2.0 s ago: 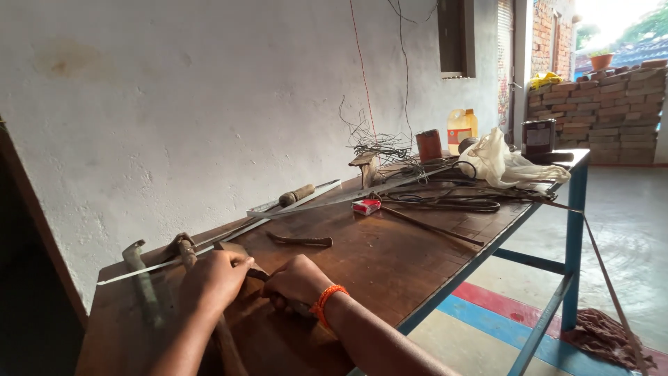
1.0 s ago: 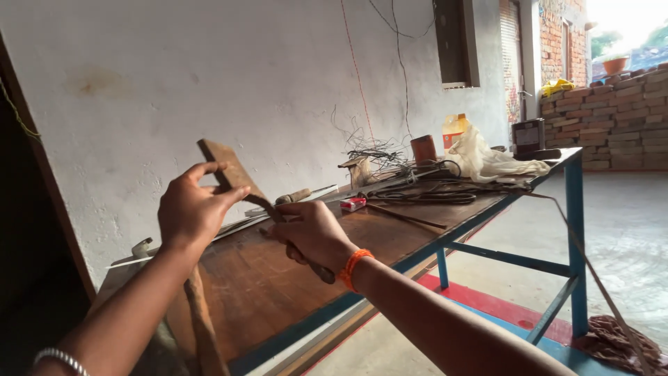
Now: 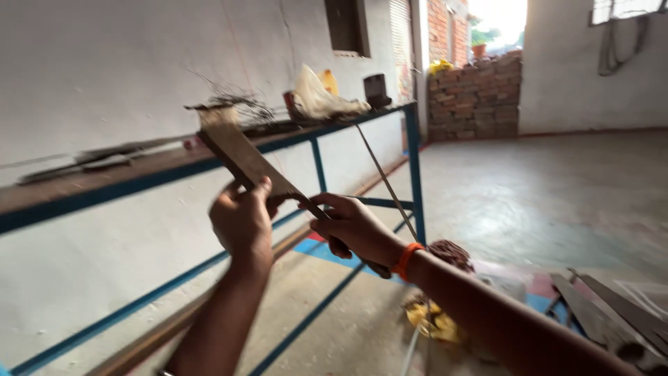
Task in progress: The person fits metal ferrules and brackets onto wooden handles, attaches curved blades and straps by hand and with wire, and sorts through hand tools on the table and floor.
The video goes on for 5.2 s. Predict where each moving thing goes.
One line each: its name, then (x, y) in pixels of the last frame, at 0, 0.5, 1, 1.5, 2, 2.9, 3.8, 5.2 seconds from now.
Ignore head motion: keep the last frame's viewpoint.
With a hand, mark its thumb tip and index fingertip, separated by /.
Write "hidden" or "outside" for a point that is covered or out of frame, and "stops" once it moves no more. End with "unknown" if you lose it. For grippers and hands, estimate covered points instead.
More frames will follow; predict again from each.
flat-bladed iron tool with long rod handle: (288, 192) (410, 282) (516, 294) (622, 337) (625, 365) (602, 375) outside outside
left hand: (264, 179)/(259, 179) (402, 275)/(382, 259) (508, 308)/(501, 288) (591, 369)/(584, 364) outside outside outside outside
right hand: (311, 223)/(303, 212) (421, 266)/(409, 278) (506, 282)/(498, 299) (594, 333)/(589, 345) (621, 373)/outside outside outside outside

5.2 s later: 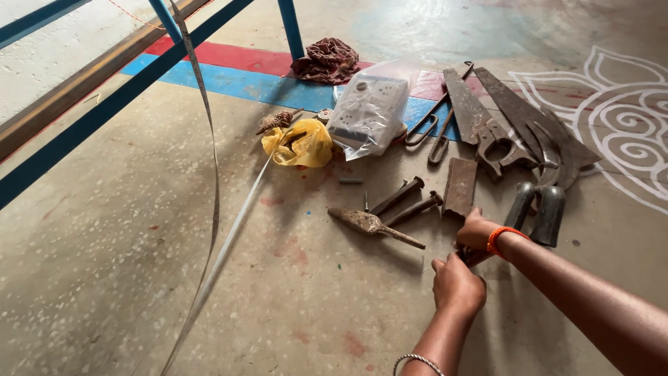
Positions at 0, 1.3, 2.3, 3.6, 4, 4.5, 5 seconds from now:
flat-bladed iron tool with long rod handle: (457, 210) (450, 188) stops
left hand: (474, 283)/(456, 259) (450, 166)/(432, 176) unknown
right hand: (453, 228)/(464, 220) (440, 162)/(433, 154) unknown

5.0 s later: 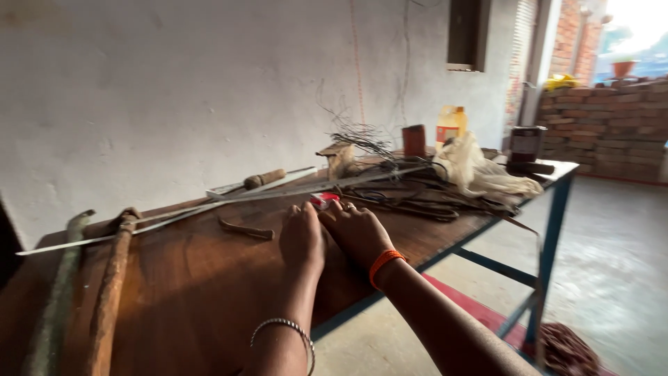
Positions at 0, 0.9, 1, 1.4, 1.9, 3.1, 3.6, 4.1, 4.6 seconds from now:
short curved iron chisel: (245, 231) (271, 222) (270, 223) (282, 215) (295, 205) outside outside outside outside
small red and white box: (326, 200) (315, 204) (313, 206) (304, 211) (314, 203) outside outside outside outside
left hand: (309, 211)/(307, 211) (311, 226)/(292, 222) (309, 222)/(295, 218) (287, 220)/(268, 209) (303, 215)/(300, 224) outside/(646, 225) outside outside outside
right hand: (336, 226)/(322, 207) (315, 212)/(314, 202) (311, 208)/(310, 198) (305, 222)/(303, 213) (309, 212)/(317, 199) outside outside outside outside

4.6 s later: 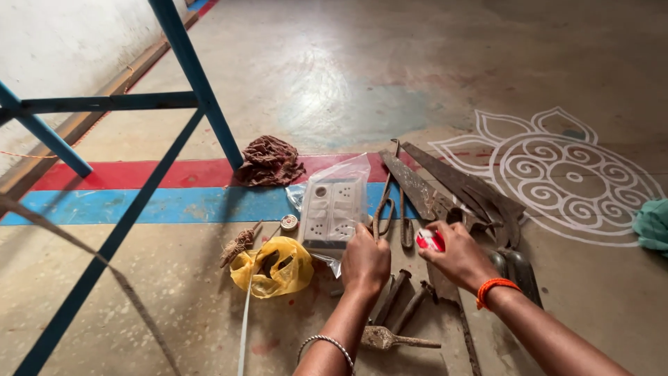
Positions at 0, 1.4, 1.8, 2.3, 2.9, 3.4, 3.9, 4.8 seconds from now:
short curved iron chisel: (376, 228) (377, 242) (373, 240) (372, 252) (373, 267) (375, 284) (375, 284) hidden
small red and white box: (430, 240) (400, 254) (403, 250) (399, 249) hidden hidden (381, 328) hidden
left hand: (375, 244)/(363, 231) (378, 252)/(374, 254) (371, 257)/(368, 249) (370, 276)/(373, 264) (376, 264)/(376, 256) (343, 229)/(341, 215) (231, 120)/(215, 74) unknown
right hand: (419, 251)/(430, 230) (401, 256)/(410, 256) (401, 256)/(410, 243) (400, 256)/(405, 244) (379, 254)/(379, 247) (342, 219)/(337, 205) (215, 95)/(204, 56) unknown

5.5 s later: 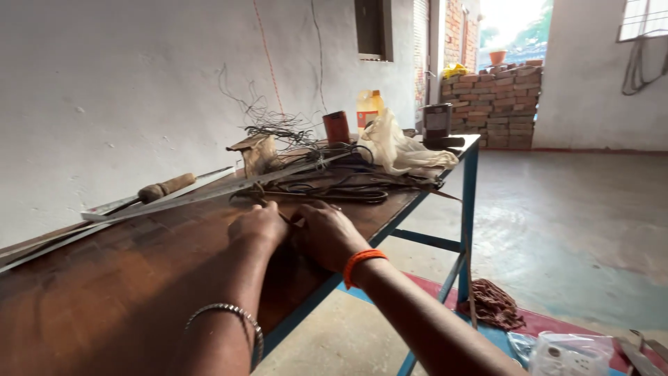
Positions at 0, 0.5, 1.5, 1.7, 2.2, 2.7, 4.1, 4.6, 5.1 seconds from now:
bunch of hooked iron rods: (289, 220) (299, 221) (308, 197) (307, 207) (307, 209) (303, 208) (379, 187) (555, 186) outside
left hand: (270, 218)/(272, 207) (276, 214)/(275, 213) (282, 194)/(283, 202) (277, 203)/(281, 212) (279, 214)/(281, 219) (279, 212)/(281, 217) (369, 198)/(380, 188) (540, 195)/(555, 186) outside
right hand: (295, 235)/(295, 220) (321, 227)/(308, 212) (354, 201)/(344, 203) (355, 204)/(346, 206) (355, 207)/(343, 189) (323, 198)/(331, 202) (414, 203)/(412, 170) (596, 213)/(611, 194) outside

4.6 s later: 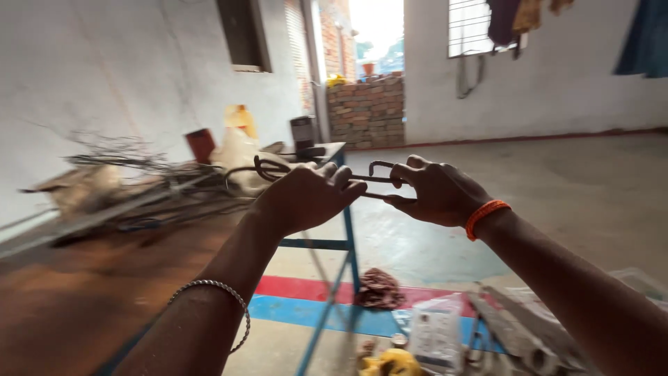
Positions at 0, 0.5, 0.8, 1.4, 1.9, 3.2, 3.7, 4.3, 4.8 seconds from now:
bunch of hooked iron rods: (350, 183) (539, 234) (563, 284) (552, 297) (571, 343) (543, 362) outside outside outside
left hand: (344, 192)/(354, 182) (523, 243)/(534, 234) (544, 288)/(550, 281) (538, 314)/(540, 301) (564, 362)/(534, 359) outside/(526, 368) outside (562, 371)/(545, 362) (530, 338)/(515, 324)
right hand: (386, 201)/(397, 183) (566, 247)/(567, 225) (578, 291)/(582, 277) (549, 328)/(551, 321) (547, 349)/(534, 361) outside/(536, 375) outside/(535, 375) (544, 360)/(533, 352) (522, 324)/(510, 317)

